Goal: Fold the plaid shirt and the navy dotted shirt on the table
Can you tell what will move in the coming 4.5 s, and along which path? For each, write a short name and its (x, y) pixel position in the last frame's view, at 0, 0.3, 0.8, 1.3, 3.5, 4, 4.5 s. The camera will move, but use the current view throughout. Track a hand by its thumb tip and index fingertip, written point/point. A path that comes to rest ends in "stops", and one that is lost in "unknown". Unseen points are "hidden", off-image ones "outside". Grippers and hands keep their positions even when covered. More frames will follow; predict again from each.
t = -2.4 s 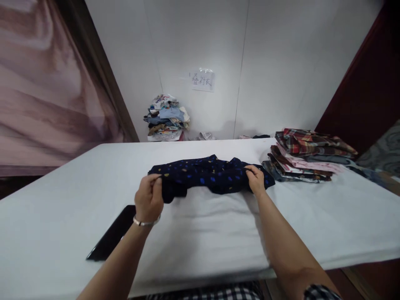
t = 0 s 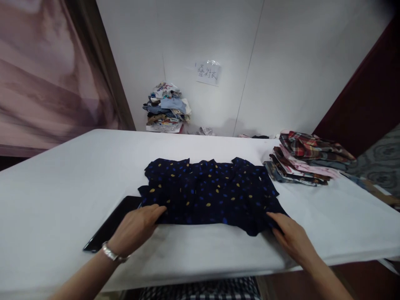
navy dotted shirt: (211, 193) (212, 195) (202, 132) (202, 145) (199, 192) (200, 192) (205, 173)
left hand: (152, 219)/(166, 212) (126, 211)/(137, 204) (130, 90)/(122, 93) (113, 136)/(117, 131) unknown
right hand: (275, 226)/(266, 214) (270, 239)/(260, 220) (277, 108)/(278, 105) (299, 152)/(290, 141) (283, 198)/(279, 190) (314, 227)/(303, 213) (299, 149)/(299, 143)

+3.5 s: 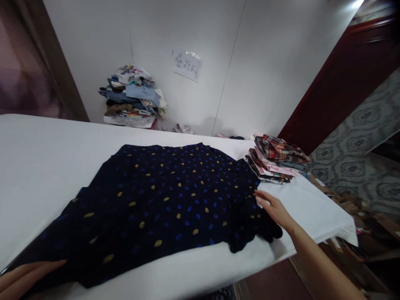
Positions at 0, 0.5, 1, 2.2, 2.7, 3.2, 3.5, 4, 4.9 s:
navy dotted shirt: (172, 200) (173, 200) (180, 177) (181, 177) (179, 184) (185, 184) (197, 182) (196, 176) (187, 180)
right hand: (258, 200)/(255, 192) (284, 226)/(275, 213) (273, 153)/(272, 148) (260, 191)/(259, 186) (258, 194)/(255, 186) (239, 200)/(234, 193) (242, 199)/(237, 197) (242, 199)/(237, 197) (243, 198)/(238, 191)

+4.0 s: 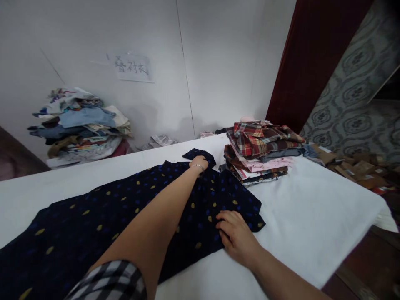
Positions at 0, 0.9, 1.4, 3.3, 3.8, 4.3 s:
navy dotted shirt: (150, 218) (130, 235) (119, 232) (125, 245) (113, 249) (119, 246)
left hand: (209, 157)/(207, 157) (123, 230)/(126, 223) (170, 200)/(169, 197) outside outside outside
right hand: (223, 232)/(215, 231) (226, 227)/(217, 218) (226, 226)/(217, 218) (226, 228)/(221, 225) (228, 225)/(224, 221) (241, 244)/(230, 227)

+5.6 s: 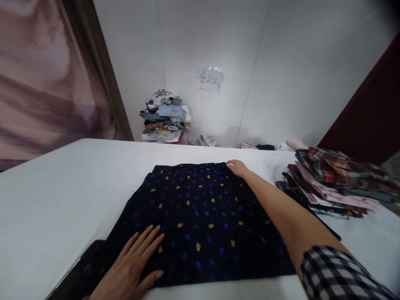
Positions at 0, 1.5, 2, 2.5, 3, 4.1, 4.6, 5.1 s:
navy dotted shirt: (203, 223) (206, 230) (206, 239) (206, 240) (203, 232) (216, 235) (217, 239) (206, 231)
left hand: (158, 270)/(166, 235) (163, 191)/(168, 189) (140, 215)/(145, 217) (136, 242)/(146, 240) (147, 241)/(149, 239) (192, 216)/(190, 214) (164, 247)/(176, 234) unknown
right hand: (227, 165)/(225, 165) (264, 162)/(263, 160) (314, 222)/(313, 213) (317, 252)/(315, 231) unknown

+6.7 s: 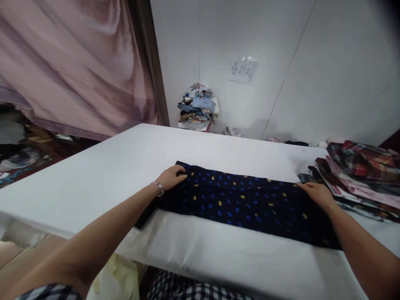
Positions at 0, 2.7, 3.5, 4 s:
navy dotted shirt: (238, 202) (219, 190) (261, 204) (256, 202)
left hand: (184, 176)/(184, 172) (172, 167)/(172, 164) (228, 169)/(220, 156) (204, 177)/(196, 174)
right hand: (296, 183)/(300, 190) (264, 192)/(266, 184) (261, 198)/(258, 189) (263, 198)/(258, 191)

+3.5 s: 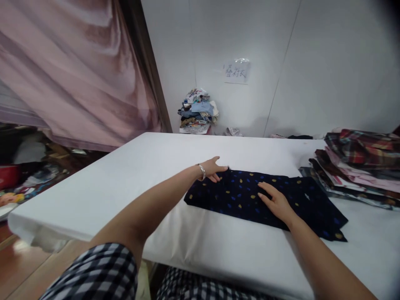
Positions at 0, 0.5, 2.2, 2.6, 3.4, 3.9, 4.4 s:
navy dotted shirt: (259, 200) (255, 198) (234, 191) (252, 194) (268, 196) (268, 197) (269, 200)
left hand: (225, 168)/(217, 156) (204, 178)/(196, 175) (199, 179)/(194, 174) (215, 166)/(209, 159) (238, 184)/(233, 177) (243, 190)/(237, 180) (266, 183)/(263, 171)
right hand: (259, 194)/(256, 185) (262, 194)/(257, 188) (231, 199)/(234, 186) (240, 191)/(240, 181) (270, 194)/(271, 196) (277, 207)/(286, 215) (299, 231)/(292, 232)

